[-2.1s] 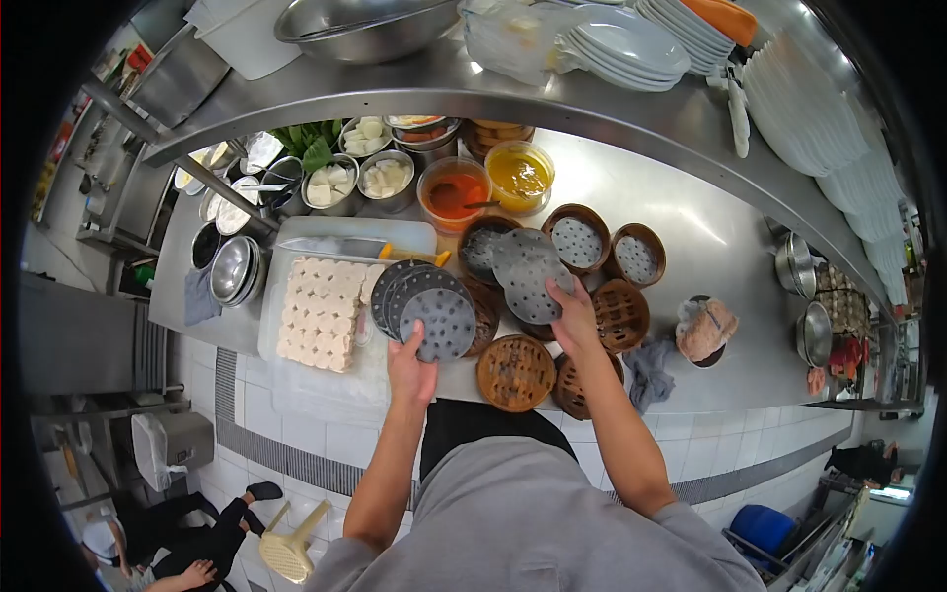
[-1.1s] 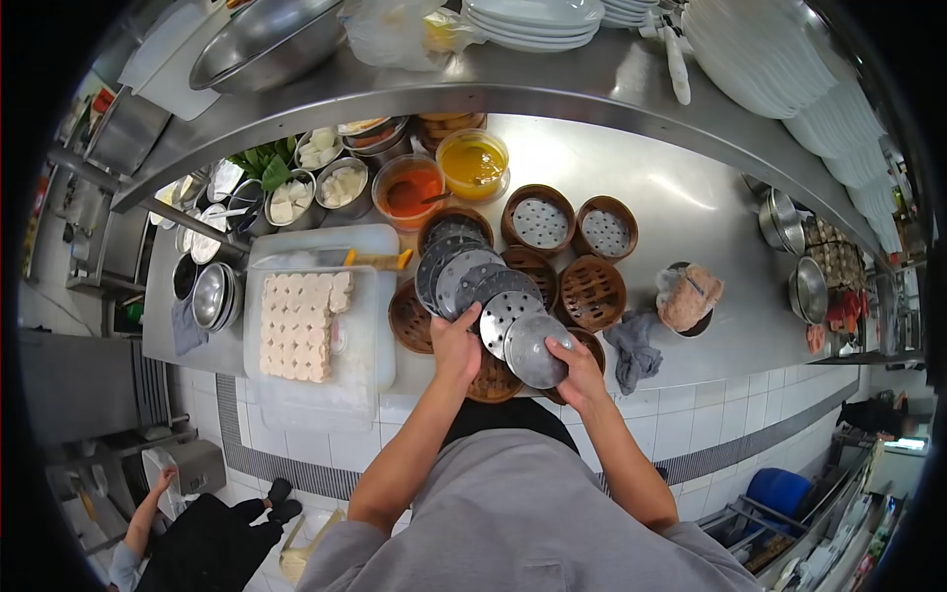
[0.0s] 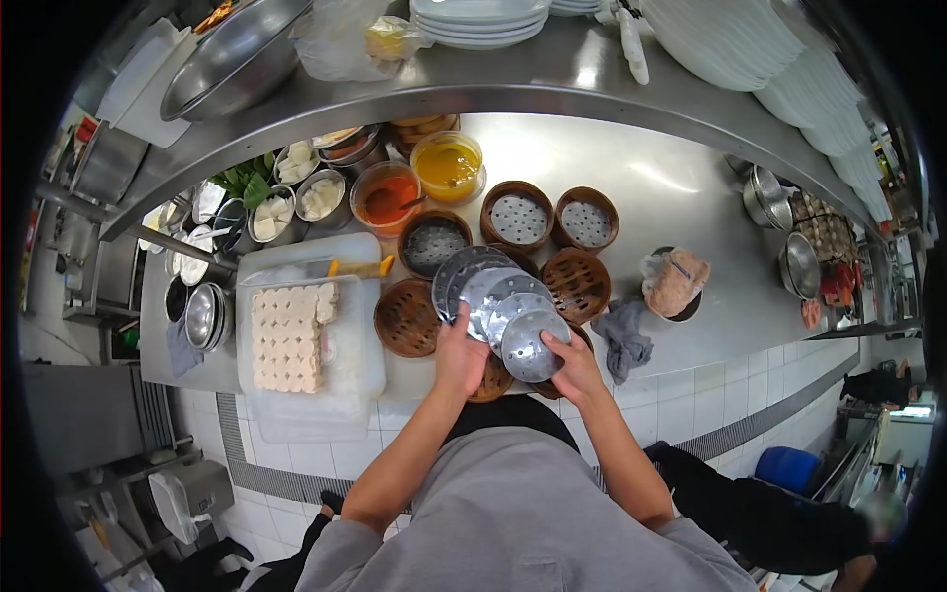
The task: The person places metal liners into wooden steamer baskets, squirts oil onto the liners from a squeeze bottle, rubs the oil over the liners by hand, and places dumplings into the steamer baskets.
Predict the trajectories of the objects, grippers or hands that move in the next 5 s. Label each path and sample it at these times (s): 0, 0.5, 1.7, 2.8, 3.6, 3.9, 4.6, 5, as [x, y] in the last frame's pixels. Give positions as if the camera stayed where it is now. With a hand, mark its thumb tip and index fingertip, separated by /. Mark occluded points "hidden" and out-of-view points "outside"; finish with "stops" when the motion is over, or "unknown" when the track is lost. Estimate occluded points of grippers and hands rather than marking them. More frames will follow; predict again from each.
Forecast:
stack of perforated metal liners: [527, 334] [577, 353] [569, 358] [635, 352] [630, 342] [628, 332] [577, 317] [543, 326]
shiny perforated metal liner: [481, 289] [513, 297] [465, 302] [444, 336] [382, 337] [366, 335] [396, 328] [419, 316]
left hand: [461, 300]/[472, 286] [522, 314]/[512, 291] [454, 307]/[459, 296] [453, 344]/[449, 340] [367, 322]/[363, 312] [353, 323]/[350, 311] [383, 329]/[373, 307] [406, 323]/[392, 296]
right hand: [544, 331]/[537, 314] [595, 357]/[599, 337] [591, 365]/[589, 342] [646, 354]/[647, 337] [645, 341]/[646, 320] [641, 332]/[644, 311] [589, 317]/[591, 297] [552, 322]/[552, 300]

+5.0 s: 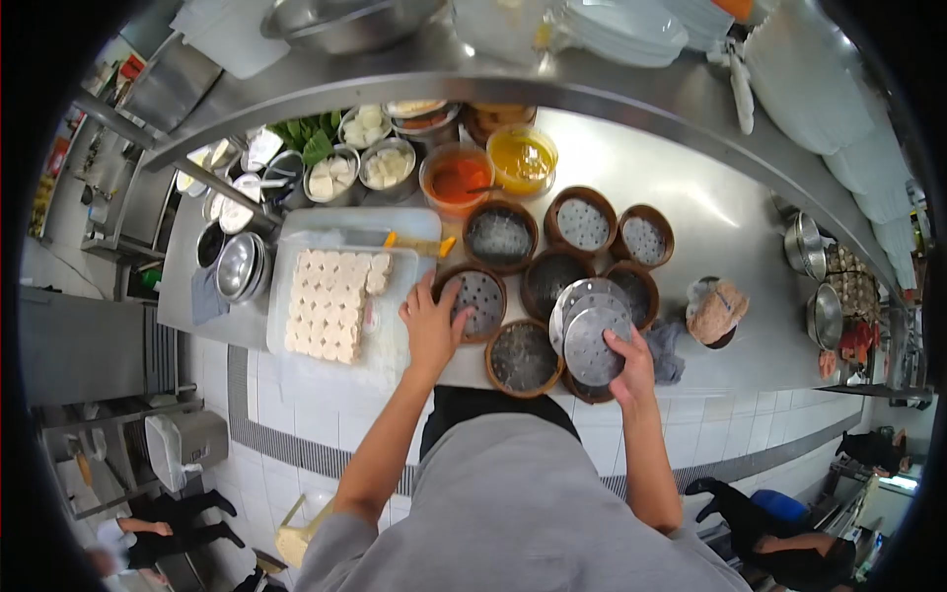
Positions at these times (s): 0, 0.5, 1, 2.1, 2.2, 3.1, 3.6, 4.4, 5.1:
stack of perforated metal liners: [592, 332] [618, 2] outside outside outside hidden hidden hidden hidden
oil squeeze bottle: hidden hidden hidden hidden hidden hidden [213, 112] [255, 84] [259, 84]
left hand: [463, 308]/[455, 278] [389, 222]/[336, 176] [347, 32]/outside [259, 360]/[238, 344] [265, 388]/[245, 375] [219, 381]/[208, 375] [217, 126]/[208, 115] [263, 101]/[257, 91] [266, 100]/[261, 90]
right hand: [610, 330]/[610, 309] outside outside [510, 187]/[507, 165] [469, 176]/[466, 155] [256, 233]/[248, 222] [324, 230]/[333, 215] [349, 272]/[349, 258] [354, 281]/[350, 266]

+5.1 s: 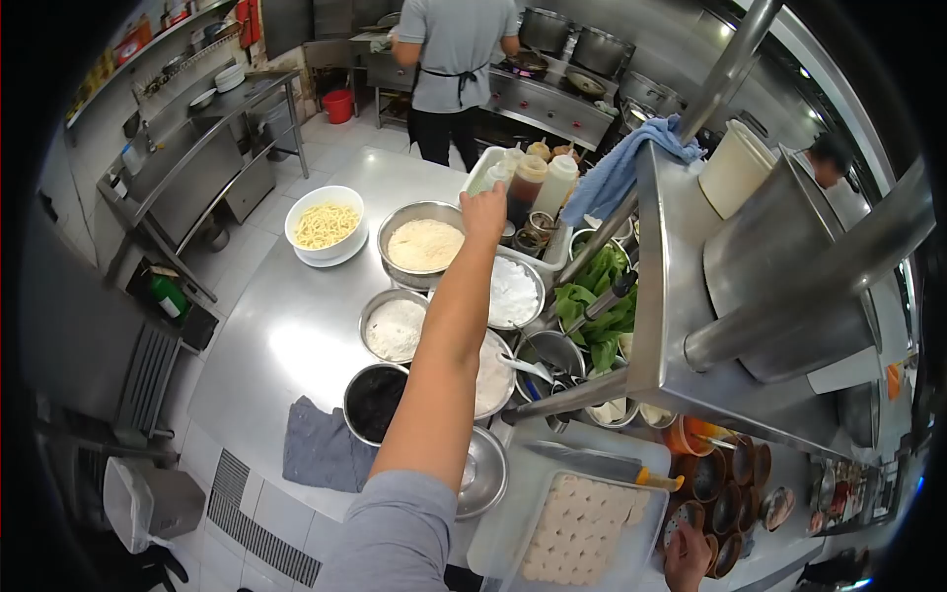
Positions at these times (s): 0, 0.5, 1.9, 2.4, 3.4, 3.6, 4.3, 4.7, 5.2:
oil squeeze bottle: [497, 176] [497, 185] [716, 563] [733, 580] [734, 504] [748, 498] [774, 490] [742, 551] [718, 564]
left hand: [497, 207]/[496, 187] [490, 179]/[481, 145] outside outside/[673, 571] outside/[696, 576] unknown
right hand: [676, 533]/[680, 522] [670, 521]/[674, 509] [706, 576]/[723, 556] [724, 587]/[738, 576] [732, 513]/[739, 499] [746, 507]/[753, 496] [768, 495]/[776, 487] [732, 563]/[748, 534] [718, 535]/[719, 512]

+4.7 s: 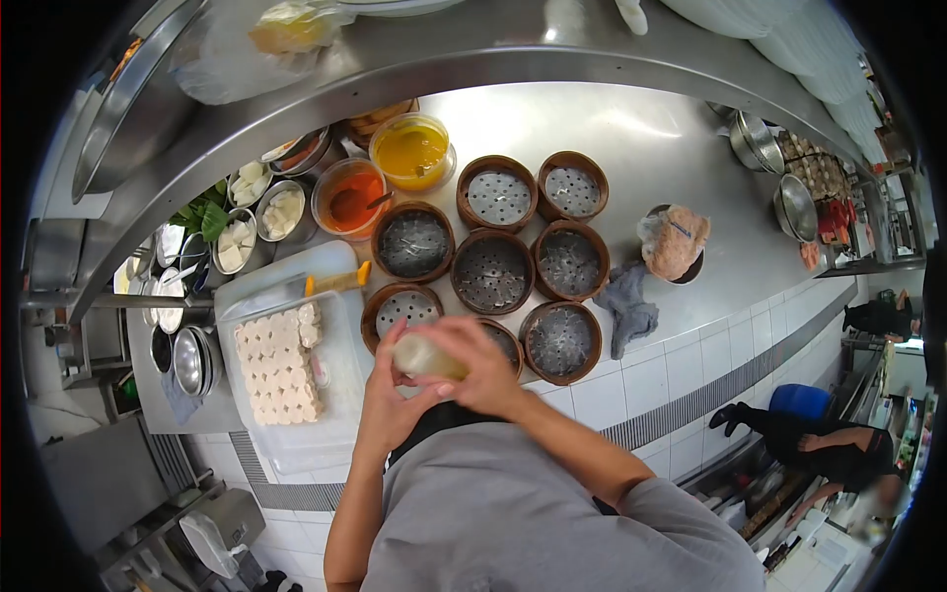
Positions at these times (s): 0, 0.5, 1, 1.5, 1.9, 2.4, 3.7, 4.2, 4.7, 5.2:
oil squeeze bottle: [426, 358] [390, 384] [366, 398] [369, 394] [366, 386] [367, 390] [348, 411] [346, 418] [344, 421] [336, 434]
left hand: [438, 378]/[407, 329] [403, 389]/[376, 366] [372, 398]/[345, 377] [376, 397]/[346, 374] [371, 389]/[341, 365] [379, 393]/[348, 367] [358, 412]/[325, 392] [355, 418]/[324, 398] [356, 423]/[325, 404] [345, 435]/[313, 416]
right hand: [425, 381]/[423, 326] [467, 325]/[468, 286] [489, 336]/[490, 289] [469, 331]/[478, 277] [547, 287]/[568, 260] [545, 230]/[558, 218] [474, 225]/[486, 191] [471, 238]/[474, 205] [413, 279]/[421, 244] [426, 277]/[431, 254]

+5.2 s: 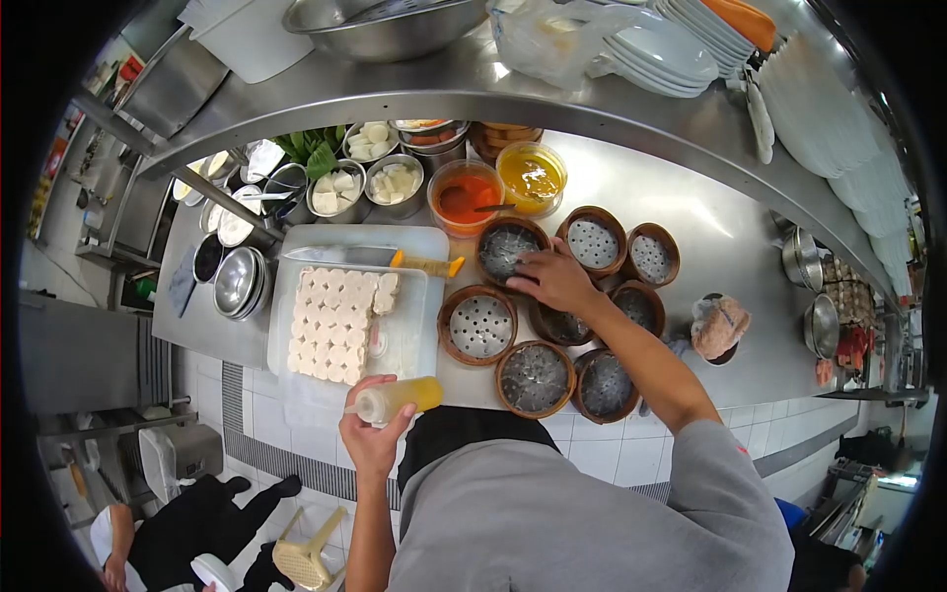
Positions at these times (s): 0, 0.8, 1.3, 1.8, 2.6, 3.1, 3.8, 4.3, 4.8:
oil squeeze bottle: [398, 400] [393, 391] [392, 383] [236, 358] [232, 343] stops
wooden steamer basket: [512, 252] [510, 254] [510, 252] [515, 253] [526, 238] [531, 269] [500, 262] [454, 278] [432, 328]
dark perforated metal liner: [511, 253] [503, 257] [501, 255] [514, 255] [524, 238] [538, 270] [549, 299] [557, 295] [544, 104]
left hand: [412, 402]/[381, 374] [404, 391]/[377, 369] [404, 384]/[379, 361] [238, 344]/[226, 350] [286, 336]/[272, 332] [528, 279]/[496, 258] [503, 266]/[473, 236] [435, 267]/[425, 257] [374, 312]/[401, 299]
right hand: [517, 289]/[524, 272] [517, 279]/[506, 251] [505, 273]/[501, 249] [539, 230]/[543, 222] [558, 218]/[565, 220] [574, 266]/[580, 261] [582, 291]/[556, 279] [576, 294]/[572, 274] [593, 145]/[630, 57]

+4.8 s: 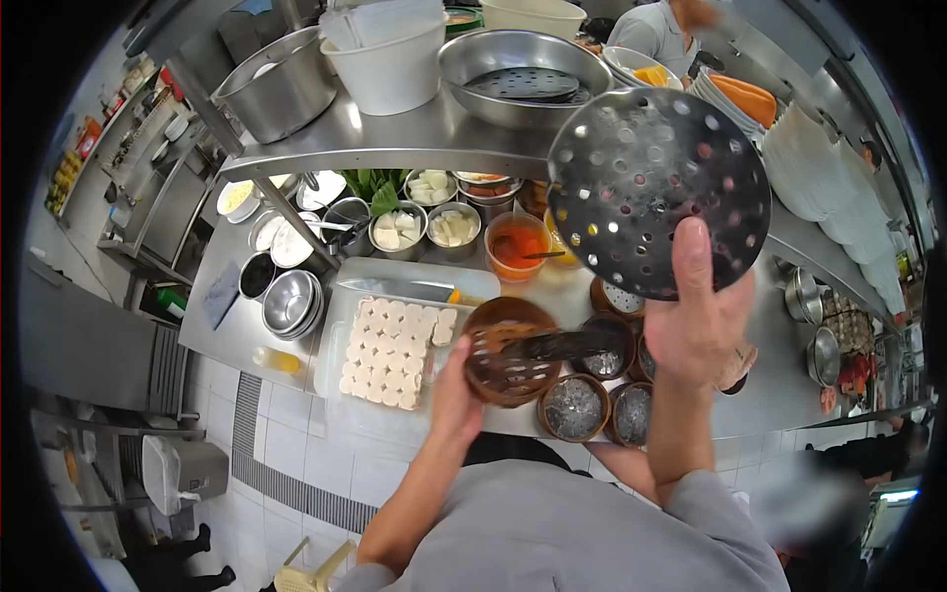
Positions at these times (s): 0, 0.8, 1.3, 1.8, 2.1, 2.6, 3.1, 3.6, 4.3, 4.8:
wooden steamer basket: [509, 351] [452, 341] [491, 275] [474, 295] [395, 311] [376, 360] [507, 327] [553, 318] [560, 295] [559, 297]
dark perforated metal liner: [658, 194] [606, 311] [520, 335] [574, 331] [652, 278] [622, 85] hidden hidden hidden hidden
shiny perforated metal liner: [555, 346] [455, 348] [523, 343] [585, 338] [591, 277] [549, 80] [501, 326] [550, 324] [563, 294] [559, 295]
left hand: [462, 334]/[481, 326] [394, 321]/[418, 312] [502, 315]/[437, 215] [486, 344]/[415, 271] [353, 335]/[321, 284] [331, 374]/[319, 327] [457, 312]/[479, 305] [533, 308]/[530, 297] [537, 276]/[542, 276] [542, 271]/[545, 276]
right hand: [691, 222]/[700, 171] [620, 316]/[617, 300] [539, 318]/[527, 314] [599, 329]/[587, 316] [697, 257]/[660, 240] [672, 53]/[661, 55] [508, 368]/[507, 319] [544, 360]/[564, 303] [572, 326]/[572, 297] [593, 385]/[602, 357]

